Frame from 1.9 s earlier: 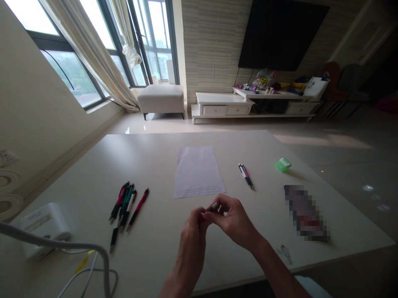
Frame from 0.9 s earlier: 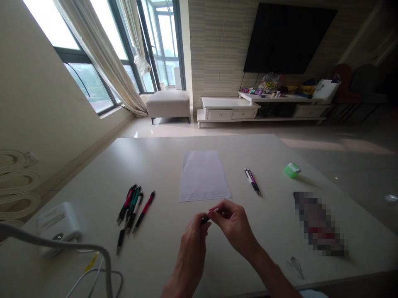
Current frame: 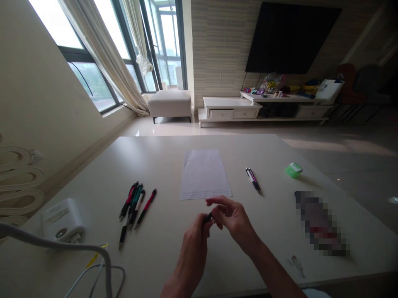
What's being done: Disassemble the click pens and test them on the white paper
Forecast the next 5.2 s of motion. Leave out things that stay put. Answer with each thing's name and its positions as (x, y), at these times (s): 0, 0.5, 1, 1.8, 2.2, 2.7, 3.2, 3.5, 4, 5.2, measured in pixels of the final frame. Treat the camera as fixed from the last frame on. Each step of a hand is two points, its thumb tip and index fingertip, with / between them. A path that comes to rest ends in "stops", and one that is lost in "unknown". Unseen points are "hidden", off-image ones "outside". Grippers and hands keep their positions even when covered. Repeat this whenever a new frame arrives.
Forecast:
pink click pen with black grip: (208, 218) (209, 217) (209, 218) (209, 219) (209, 220) (212, 217) (265, 199) (267, 202) (271, 196) (243, 191)
left hand: (208, 223)/(211, 227) (210, 224)/(212, 229) (210, 224)/(213, 228) (208, 220)/(213, 222) (213, 222)/(216, 224) (203, 210)/(212, 212) (249, 261)/(249, 261) (243, 249)/(246, 252) (221, 219)/(218, 202) (221, 221)/(219, 203)
right hand: (211, 211)/(210, 212) (212, 210)/(210, 211) (211, 211)/(210, 212) (212, 211)/(209, 212) (212, 209)/(210, 211) (208, 216)/(205, 212) (277, 178)/(275, 194) (277, 179)/(276, 196) (264, 173)/(259, 181) (232, 189)/(230, 194)

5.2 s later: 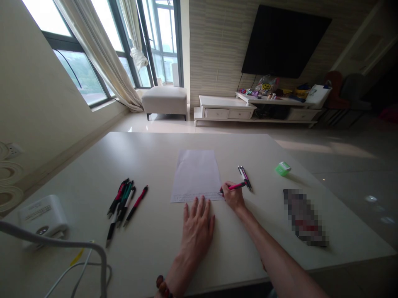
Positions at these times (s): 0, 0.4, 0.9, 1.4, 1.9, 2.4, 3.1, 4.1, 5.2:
pink click pen with black grip: (234, 187) (239, 186) (252, 179) (246, 176) (249, 179) stops
red click pen (barrel): (137, 204) (137, 204) (137, 204) (137, 204) (137, 201) (159, 194) (189, 218) stops
left hand: (212, 217)/(211, 200) (211, 217)/(210, 200) (202, 221)/(205, 203) (185, 227)/(190, 207) (138, 209)/(139, 208) (164, 199)/(164, 203) (184, 218)/(188, 225) (178, 220)/(182, 228) (178, 218)/(183, 223)
right hand: (224, 186)/(221, 192) (228, 183)/(225, 185) (246, 178)/(249, 166) (251, 180)/(252, 174) (253, 183)/(250, 182) (230, 185)/(226, 189) (196, 215)/(194, 232) (195, 213)/(193, 235) (197, 212)/(198, 231)

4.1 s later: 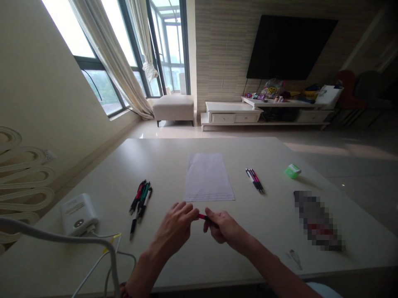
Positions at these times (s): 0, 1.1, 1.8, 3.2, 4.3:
left hand: (193, 216)/(196, 223) (193, 213)/(197, 219) (200, 213)/(205, 213) (197, 220)/(205, 222) (195, 221)/(202, 221)
right hand: (208, 209)/(207, 229) (210, 208)/(211, 226) (212, 205)/(218, 222) (209, 220)/(213, 235) (216, 212)/(216, 227)

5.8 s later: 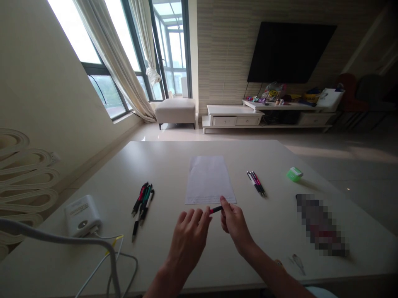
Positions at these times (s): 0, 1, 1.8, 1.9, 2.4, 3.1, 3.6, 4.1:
red click pen (barrel): (209, 212) (205, 211) (204, 211) (204, 211) (205, 211) (206, 216) (208, 224) (205, 230)
black pen grip section with silver tip: hidden hidden hidden hidden hidden (220, 202) (234, 201) (229, 210)
thin pen ink refill: hidden hidden hidden hidden hidden hidden (218, 207) (210, 212)
left hand: (207, 221)/(211, 211) (206, 212)/(209, 212) (205, 213)/(207, 214) (205, 213)/(208, 214) (206, 213)/(208, 215) (211, 214)/(216, 212) (216, 216)/(218, 223) (208, 220)/(210, 226)
right hand: (221, 198)/(225, 216) (220, 205)/(219, 215) (216, 207)/(215, 208) (216, 207)/(215, 208) (217, 206)/(217, 206) (223, 201)/(223, 196) (234, 196)/(231, 191) (226, 209)/(227, 208)

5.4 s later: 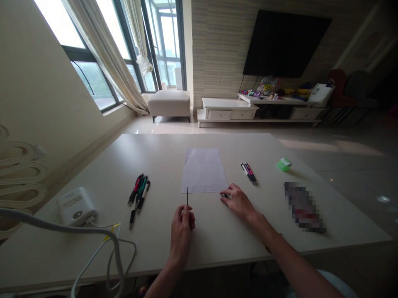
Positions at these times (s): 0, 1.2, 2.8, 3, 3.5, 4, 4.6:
red click pen (barrel): (187, 218) (203, 214) (211, 202) (211, 202) (197, 206) (200, 209) (206, 212)
thin pen ink refill: (187, 198) (218, 198) (217, 201) (217, 201) (216, 200) (220, 182) (210, 194)
left hand: (189, 206)/(192, 211) (210, 213)/(210, 211) (222, 235)/(217, 247) (214, 196)/(209, 211) (200, 208)/(199, 214) (205, 214)/(206, 215) (209, 216)/(212, 216)
right hand: (222, 198)/(220, 193) (216, 192)/(215, 195) (240, 266)/(238, 273) (237, 203)/(237, 208) (216, 206)/(219, 205) (218, 191)/(217, 193) (213, 199)/(211, 201)

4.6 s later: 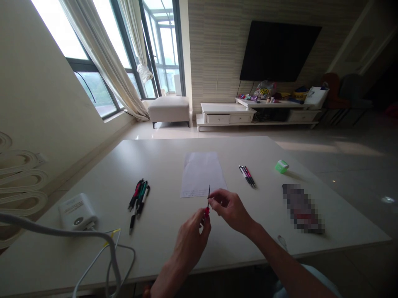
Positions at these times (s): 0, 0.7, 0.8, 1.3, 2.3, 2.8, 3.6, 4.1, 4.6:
red click pen (barrel): (205, 215) (196, 214) (195, 213) (196, 214) (203, 217) stops
black pen grip section with silver tip: (223, 200) (223, 200) (223, 200) (223, 200) (223, 200) (216, 202) (211, 203) (210, 211) (213, 212)
thin pen ink refill: (208, 197) (202, 199) (198, 197) (201, 199) (209, 206) (208, 205) hidden hidden hidden
small pen spring: (220, 203) (220, 203) (220, 203) (219, 204) (213, 198) hidden hidden hidden hidden
left hand: (208, 219)/(211, 220) (202, 210)/(205, 213) (199, 208)/(203, 208) (200, 210)/(203, 217) (208, 214)/(210, 221) (207, 214)/(208, 222) (208, 214)/(210, 219) (208, 218)/(210, 217) (210, 219)/(212, 218)
right hand: (211, 202)/(209, 204) (220, 197)/(217, 192) (223, 197)/(221, 192) (219, 203)/(218, 201) (212, 200)/(213, 197) (216, 197)/(219, 200) (213, 198)/(214, 200) (212, 205)/(217, 217) (216, 206)/(223, 219)

